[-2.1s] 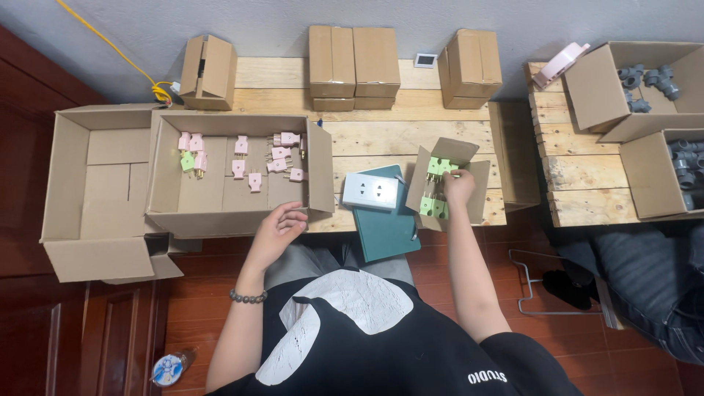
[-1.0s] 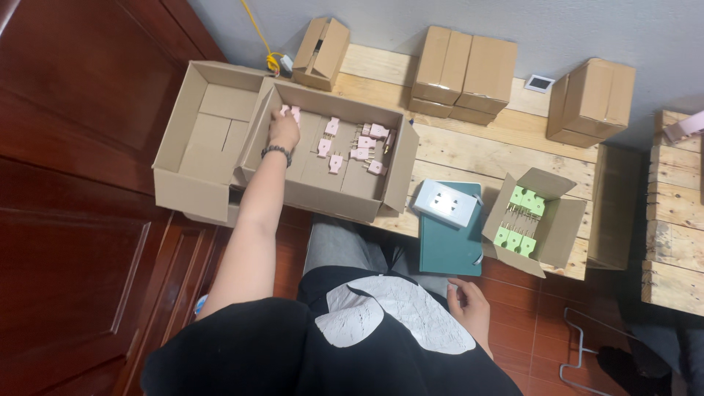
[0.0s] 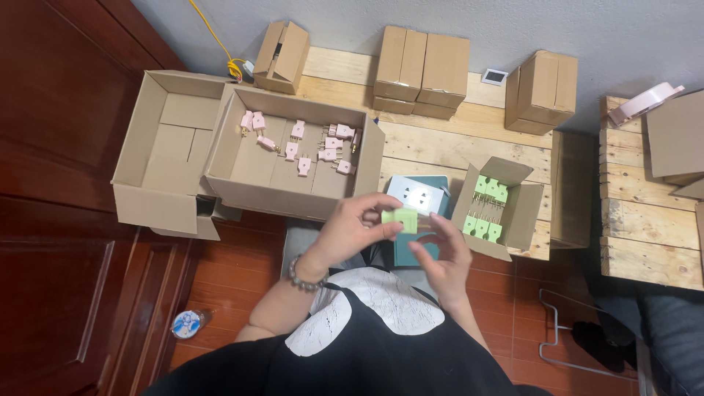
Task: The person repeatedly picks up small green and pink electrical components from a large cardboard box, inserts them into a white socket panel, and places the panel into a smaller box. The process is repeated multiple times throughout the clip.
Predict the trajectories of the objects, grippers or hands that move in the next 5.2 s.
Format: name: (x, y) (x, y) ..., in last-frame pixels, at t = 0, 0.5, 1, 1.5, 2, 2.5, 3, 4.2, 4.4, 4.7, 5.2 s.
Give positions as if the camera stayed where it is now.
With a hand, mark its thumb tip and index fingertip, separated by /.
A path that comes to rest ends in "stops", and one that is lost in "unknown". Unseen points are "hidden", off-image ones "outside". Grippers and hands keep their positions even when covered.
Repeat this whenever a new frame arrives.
green plug: (403, 221) (409, 245) (406, 244) (404, 239) (398, 247) (409, 249) (407, 253) (406, 249) (402, 260) (404, 250) (416, 249)
left hand: (400, 229)/(401, 204) (398, 251)/(414, 229) (392, 250)/(395, 230) (390, 240)/(399, 221) (402, 264)/(406, 233) (407, 257)/(411, 234) (406, 269)/(403, 245) (400, 260)/(405, 237) (409, 270)/(415, 247) (409, 269)/(409, 237) (405, 257)/(420, 241)
right hand: (411, 243)/(432, 212) (414, 258)/(426, 250) (426, 248)/(433, 243) (419, 252)/(431, 244) (410, 249)/(417, 235) (416, 252)/(427, 229) (421, 262)/(421, 254) (427, 254)/(418, 247) (414, 249)/(398, 250) (426, 245)/(408, 256) (422, 259)/(432, 248)

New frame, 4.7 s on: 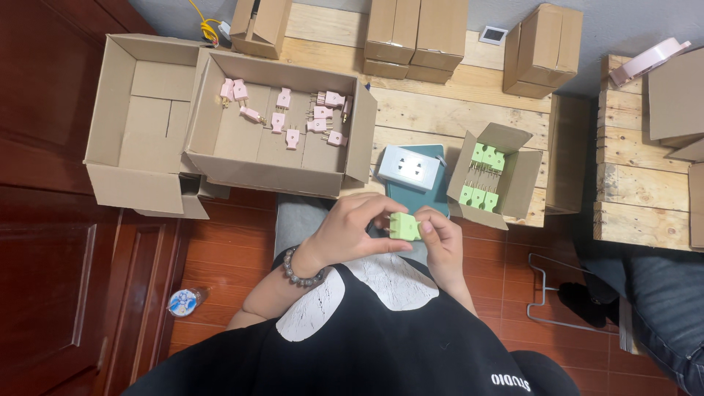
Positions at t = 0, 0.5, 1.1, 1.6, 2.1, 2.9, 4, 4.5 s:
green plug: (405, 227) (417, 225) (404, 173) (395, 160) (402, 155) (415, 147) (429, 144) hidden
left hand: (409, 246)/(409, 213) (405, 233)/(421, 216) (407, 192)/(402, 164) (391, 166)/(392, 154) (392, 159)/(392, 163) (409, 154)/(420, 147) (431, 156)/(435, 146) (421, 163)/(419, 166)
right hand: (425, 219)/(407, 230) (422, 234)/(432, 222) (392, 203)/(406, 182) (392, 206)/(404, 177) (391, 211)/(406, 177) (391, 210)/(407, 173) (392, 213)/(409, 172) (391, 212)/(406, 178)

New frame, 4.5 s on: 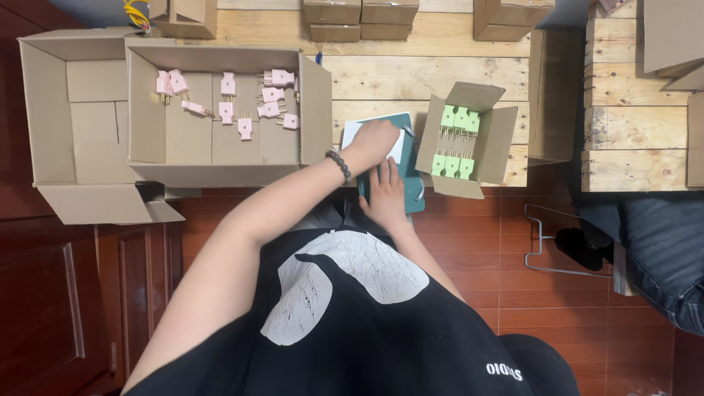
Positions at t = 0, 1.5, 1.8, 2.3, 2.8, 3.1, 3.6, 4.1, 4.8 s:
green plug: hidden hidden hidden hidden hidden (388, 134) (394, 166) (485, 120) (478, 123)
left hand: (386, 142)/(385, 145) (368, 141)/(369, 144) (373, 147)/(371, 128) (379, 141)/(384, 141) (390, 143)/(388, 146) (395, 147)/(386, 128) (379, 179)/(380, 139) (325, 160)/(323, 141) (365, 169)/(369, 145)
right hand: (362, 198)/(372, 161) (364, 202)/(373, 158) (364, 203)/(373, 158) (364, 204)/(373, 160) (364, 206)/(374, 169) (361, 206)/(375, 161) (400, 174)/(403, 163) (490, 125)/(485, 129) (484, 131)/(477, 138)

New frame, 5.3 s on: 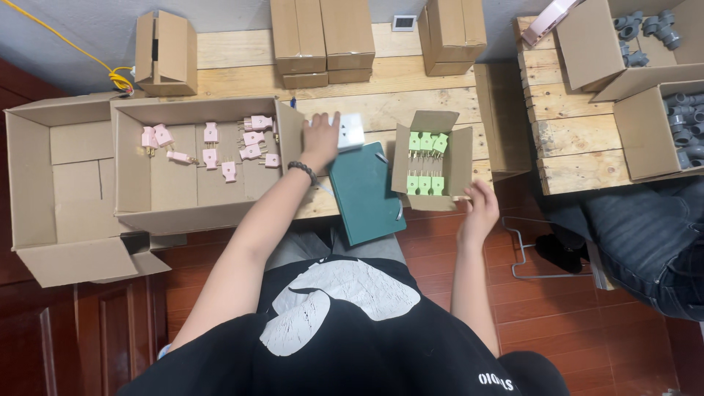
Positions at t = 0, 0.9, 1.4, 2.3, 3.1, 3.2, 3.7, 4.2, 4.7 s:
green plug: (441, 143) (441, 143) (365, 148) hidden hidden hidden hidden hidden hidden
small cardboard box of green plugs: (431, 162) (428, 161) (379, 175) (357, 196) (359, 195) (361, 195) (364, 208) (364, 215) (189, 8)
left hand: (325, 140)/(338, 114) (400, 154)/(399, 151) (356, 198)/(348, 186) (347, 259)/(342, 199) (333, 194)/(343, 178) (339, 207)/(343, 188) (334, 226)/(350, 219) (334, 218)/(349, 218) (214, 61)/(182, 59)
right hand: (471, 189)/(476, 178) (436, 199)/(436, 198) (421, 197)/(416, 192) (374, 245)/(379, 202) (381, 206)/(384, 179) (383, 206)/(387, 189) (385, 237)/(382, 212) (389, 240)/(386, 217) (408, 188)/(443, 171)

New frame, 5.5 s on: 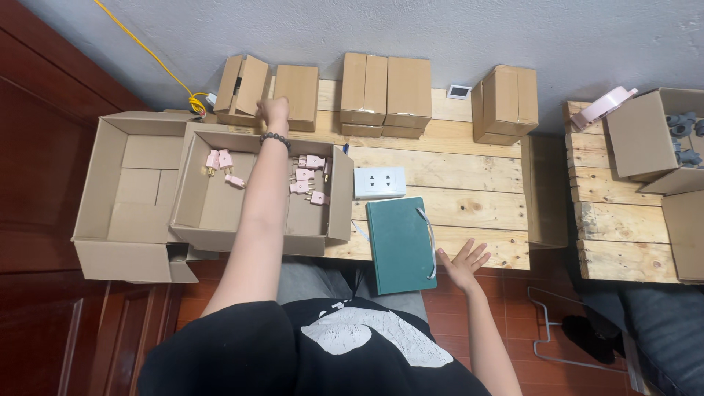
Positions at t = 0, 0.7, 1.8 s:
small empty cardboard box: (242, 90) (249, 82) (410, 255)
left hand: (286, 99)/(264, 101) (229, 76)/(232, 80) (385, 287)/(389, 283)
right hand: (437, 248)/(473, 241) (443, 249)/(475, 242) (448, 270)/(447, 260)

